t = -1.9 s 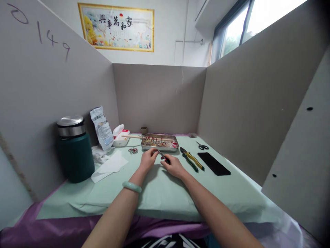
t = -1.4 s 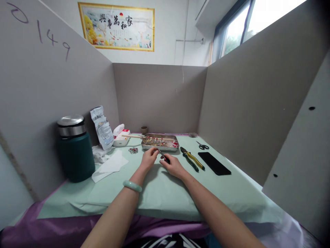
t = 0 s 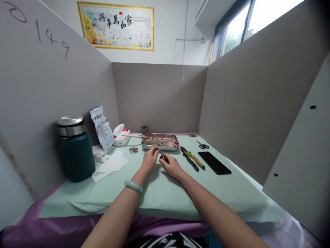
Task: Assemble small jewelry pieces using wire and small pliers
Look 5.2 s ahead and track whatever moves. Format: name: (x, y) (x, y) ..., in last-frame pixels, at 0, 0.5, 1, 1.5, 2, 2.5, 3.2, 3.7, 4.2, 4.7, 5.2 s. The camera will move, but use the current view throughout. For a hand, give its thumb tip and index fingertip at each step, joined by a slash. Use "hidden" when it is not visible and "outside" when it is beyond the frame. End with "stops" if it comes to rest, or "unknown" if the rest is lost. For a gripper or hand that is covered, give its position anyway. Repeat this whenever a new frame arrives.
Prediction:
left hand: (158, 151)/(160, 150) (158, 151)/(160, 151) (157, 151)/(159, 150) (158, 151)/(159, 151) (157, 152)/(159, 150) (157, 151)/(159, 152) (157, 149)/(158, 152) (158, 150)/(158, 154) (159, 151)/(158, 154) (157, 152)/(155, 157) (157, 152)/(155, 157)

